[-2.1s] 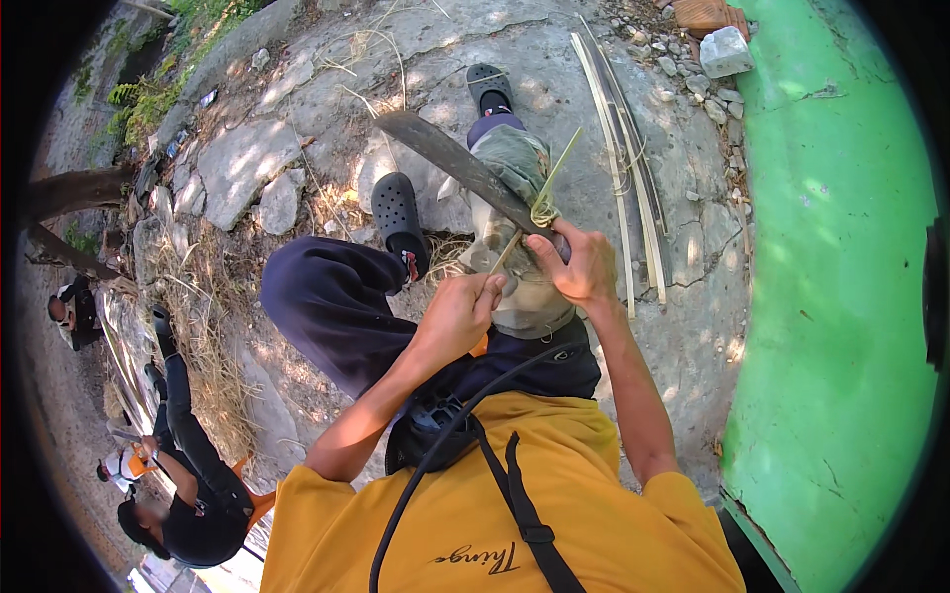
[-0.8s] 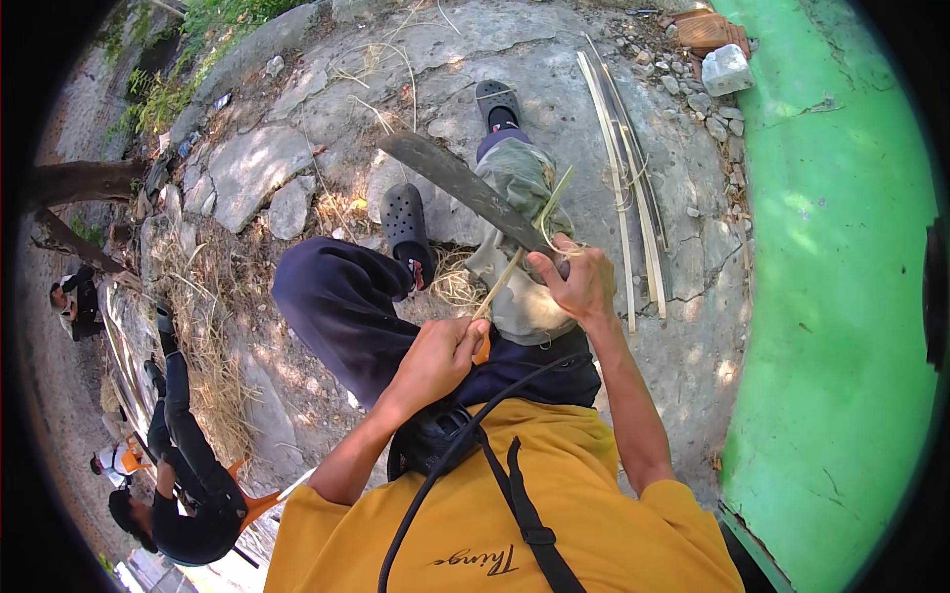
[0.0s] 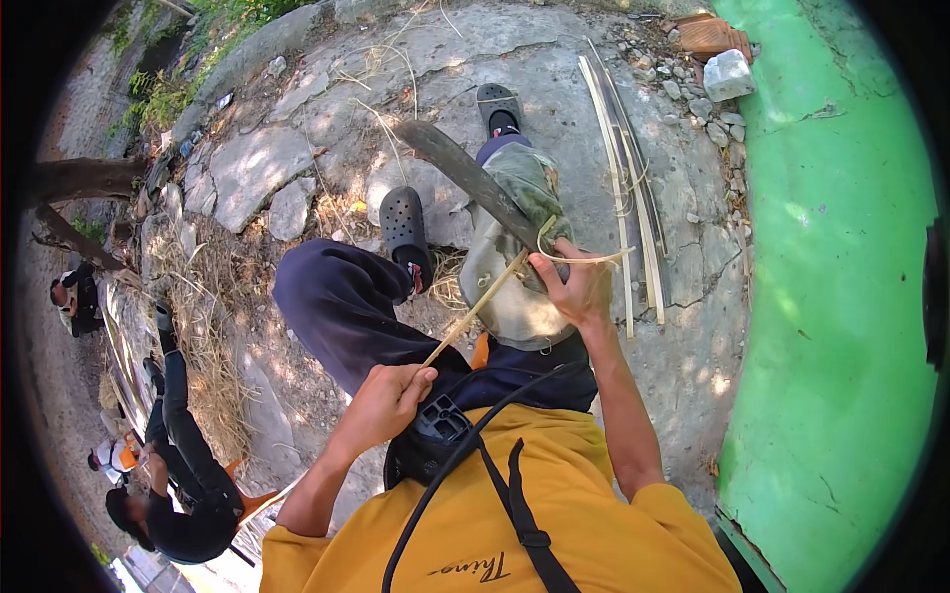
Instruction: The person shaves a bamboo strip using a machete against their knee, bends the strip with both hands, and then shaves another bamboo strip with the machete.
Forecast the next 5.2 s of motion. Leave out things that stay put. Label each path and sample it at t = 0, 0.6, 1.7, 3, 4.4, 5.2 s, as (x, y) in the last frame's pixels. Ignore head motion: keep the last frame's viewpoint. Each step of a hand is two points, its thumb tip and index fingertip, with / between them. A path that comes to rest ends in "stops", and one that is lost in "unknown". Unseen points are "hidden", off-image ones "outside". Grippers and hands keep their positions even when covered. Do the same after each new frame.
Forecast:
machete: (488, 193) (529, 182) (584, 292) hidden hidden hidden
thin bamboo strip: (423, 366) (368, 360) (486, 135) (346, 61) (332, 45) outside
left hand: (434, 364)/(414, 389) (372, 363)/(359, 391) (469, 145)/(457, 130) (480, 93)/(459, 82) (409, 75)/(395, 72) (472, 157)/(482, 132)
right hand: (530, 251)/(552, 256) (555, 244)/(568, 253) (572, 304)/(588, 309) (603, 150)/(597, 161) (549, 179)/(533, 177) (451, 53)/(458, 24)

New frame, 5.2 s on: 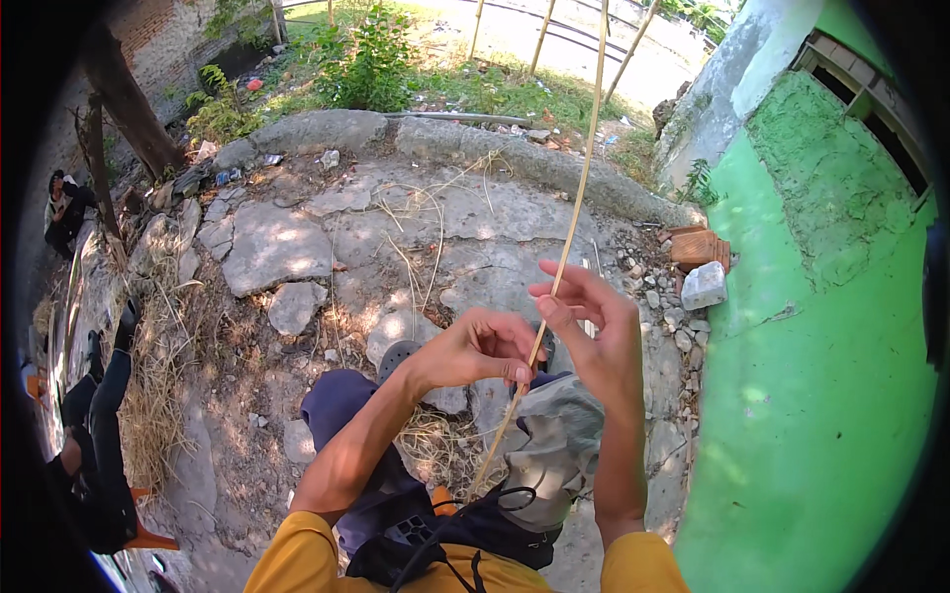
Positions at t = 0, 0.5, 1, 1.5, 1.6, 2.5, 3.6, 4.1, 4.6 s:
thin bamboo strip: (566, 252) (554, 260) (554, 263) (523, 284) (512, 290) (484, 305) (489, 293) (512, 276) (552, 257)
left hand: (529, 371)/(540, 354) (522, 382)/(534, 363) (520, 373)/(527, 356) (515, 330)/(520, 314) (507, 316)/(510, 298) (482, 269)/(496, 251) (483, 279)/(505, 259) (491, 329)/(503, 324) (514, 366)/(516, 366)
right hand: (546, 295)/(552, 266) (550, 272)/(536, 258) (560, 257)/(540, 243) (543, 241)/(513, 236) (536, 250)/(506, 248) (478, 355)/(472, 360) (476, 367)/(474, 358) (537, 287)/(517, 283) (550, 278)/(537, 289)

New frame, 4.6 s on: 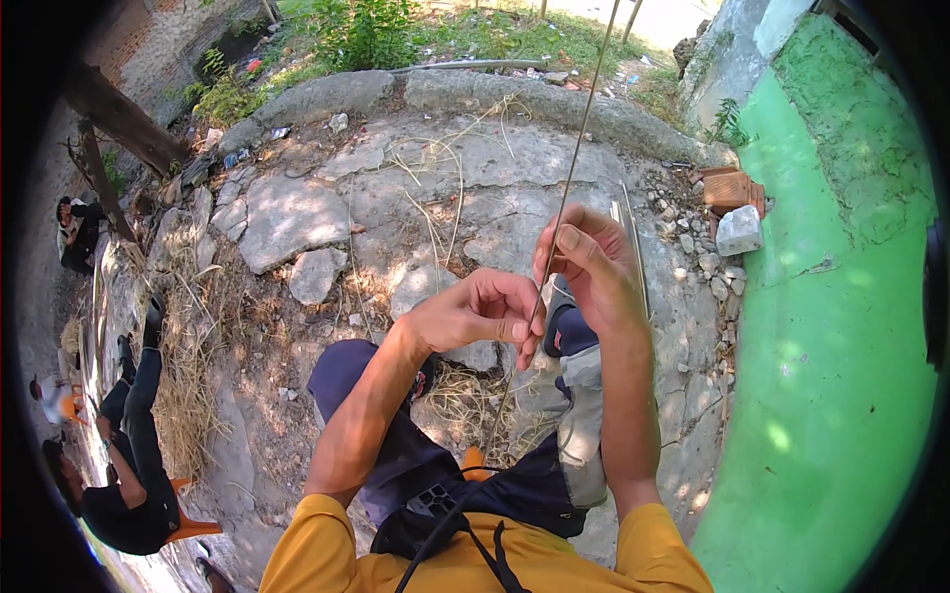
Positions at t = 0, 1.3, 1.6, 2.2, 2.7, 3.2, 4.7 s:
thin bamboo strip: (564, 200) (535, 194) (563, 178) (570, 170) (568, 156) (601, 61) (464, 495)
left hand: (528, 328)/(531, 327) (533, 285)/(532, 276) (497, 225)/(494, 230) (469, 205)/(470, 209) (473, 206)/(473, 208) (523, 237)/(511, 206) (477, 496)/(461, 469)
right hand: (563, 225)/(549, 238) (539, 201)/(532, 205) (562, 192)/(553, 194) (568, 173)/(561, 178) (561, 179)/(554, 183) (568, 154)/(557, 154) unknown

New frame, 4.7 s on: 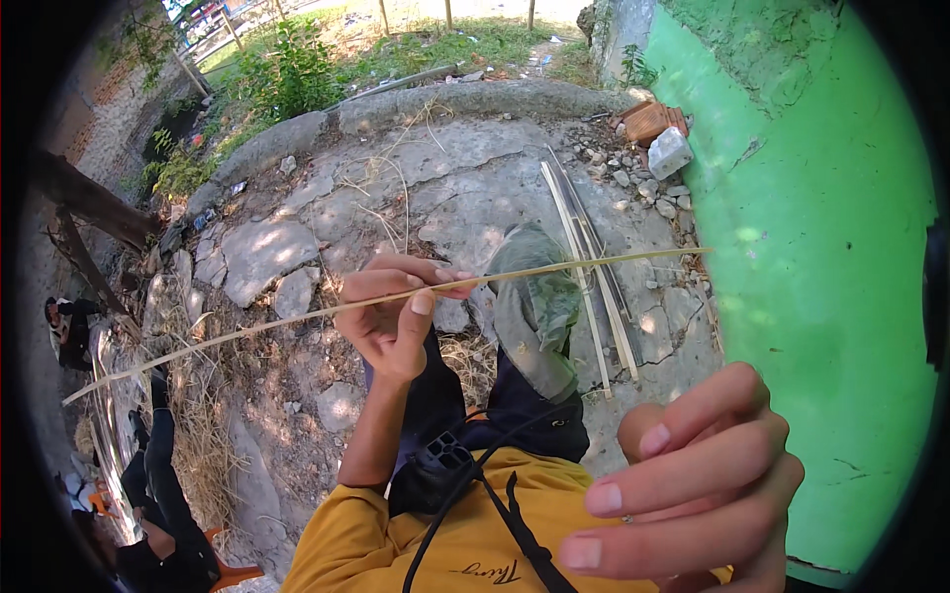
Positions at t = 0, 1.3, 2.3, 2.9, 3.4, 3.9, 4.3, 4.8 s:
machete: hidden (560, 263) hidden (637, 299) (456, 318) (454, 317) (452, 311) (447, 314)
thin bamboo strip: (408, 294) (468, 265) (469, 293) (480, 305) (508, 306) (504, 313) (488, 328) (480, 335)
left hand: (416, 287)/(403, 271) (441, 294)/(450, 270) (469, 298)/(462, 293) (479, 305)/(470, 310) (488, 323)/(485, 314) (488, 328)/(487, 348) (485, 333)/(477, 343) (476, 338)/(468, 354)
right hand: outside/(595, 588) (578, 198)/(577, 177) (574, 381)/(589, 381) (622, 336)/(637, 318) (519, 340)/(545, 302) (517, 337)/(537, 306) (508, 332)/(536, 303) (501, 337)/(527, 305)

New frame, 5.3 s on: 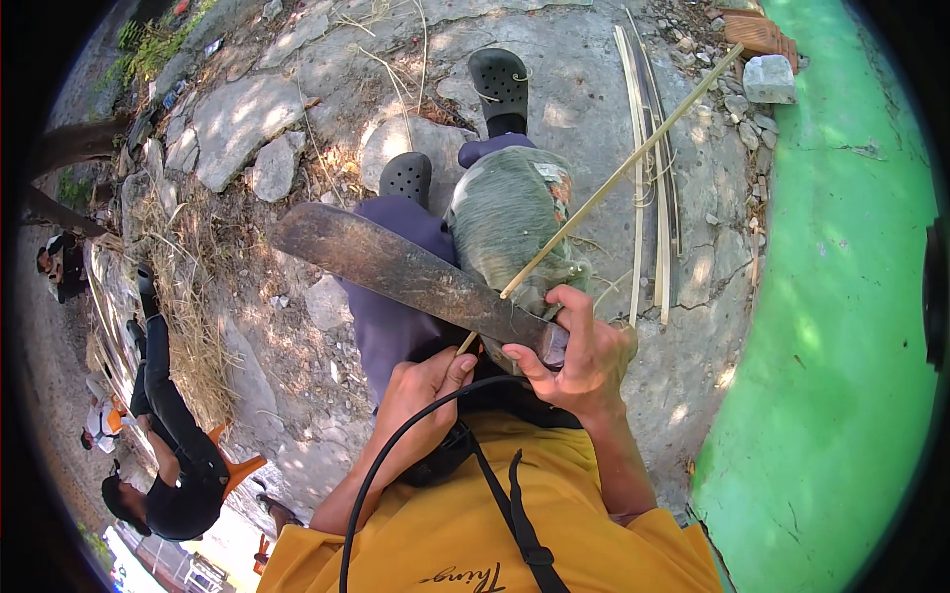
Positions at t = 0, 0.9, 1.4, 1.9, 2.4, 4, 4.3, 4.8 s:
machete: (427, 282) (457, 234) (461, 223) (465, 200) (434, 240) (434, 241) (437, 241) (435, 230)
thin bamboo strip: (473, 335) (499, 313) (500, 286) (484, 307) (468, 316) (487, 301) (493, 302) (480, 308)
left hand: (468, 352)/(458, 377) (494, 318)/(492, 324) (506, 287)/(501, 290) (469, 313)/(465, 322) (451, 331)/(444, 342) (489, 310)/(487, 298) (488, 313)/(492, 289) (489, 319)/(480, 316)
right hand: (505, 340)/(553, 288) (536, 325)/(583, 274) (537, 306)/(580, 271) (539, 295)/(583, 271) (509, 312)/(563, 278) (519, 320)/(566, 270) (520, 318)/(568, 269) (503, 308)/(557, 266)

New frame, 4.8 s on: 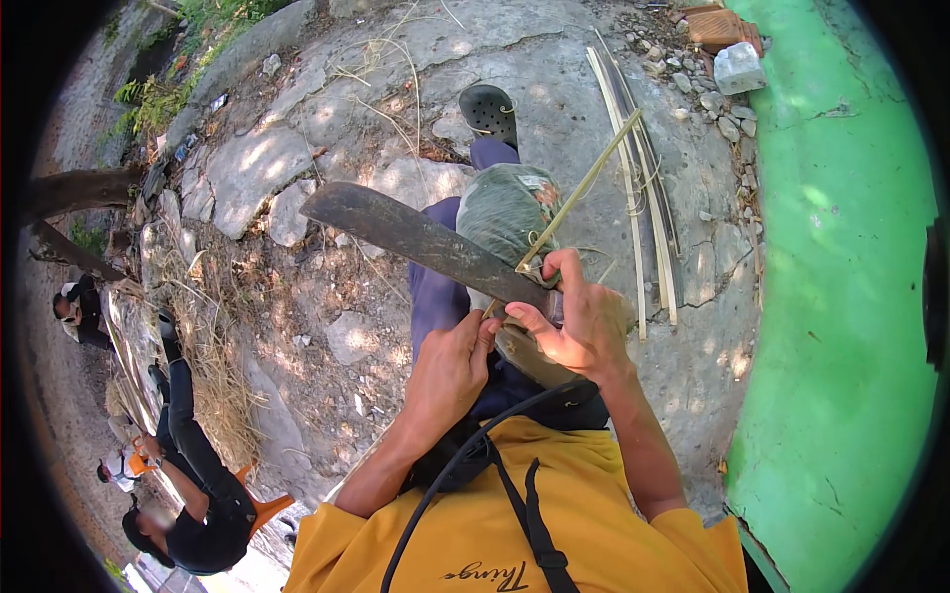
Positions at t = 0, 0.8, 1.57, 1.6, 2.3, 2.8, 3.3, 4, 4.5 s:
machete: (441, 249) (450, 227) (429, 251) (437, 247) (454, 220) (453, 219) (453, 216) (462, 211) (441, 224)
thin bamboo strip: (487, 313) (489, 304) (485, 315) (482, 318) (468, 337) (445, 372) (416, 407) (451, 348) (436, 357)
left hand: (496, 320)/(488, 321) (495, 310)/(483, 319) (488, 321)/(473, 332) (488, 323)/(473, 334) (475, 343)/(458, 352) (453, 375)/(435, 390) (423, 413)/(406, 423) (456, 347)/(461, 360) (436, 360)/(439, 371)
right hand: (506, 307)/(551, 267) (509, 299)/(551, 266) (502, 305)/(547, 271) (502, 304)/(548, 271) (515, 293)/(562, 265) (514, 291)/(560, 266) (510, 295)/(559, 266) (517, 287)/(563, 260) (496, 301)/(549, 272)

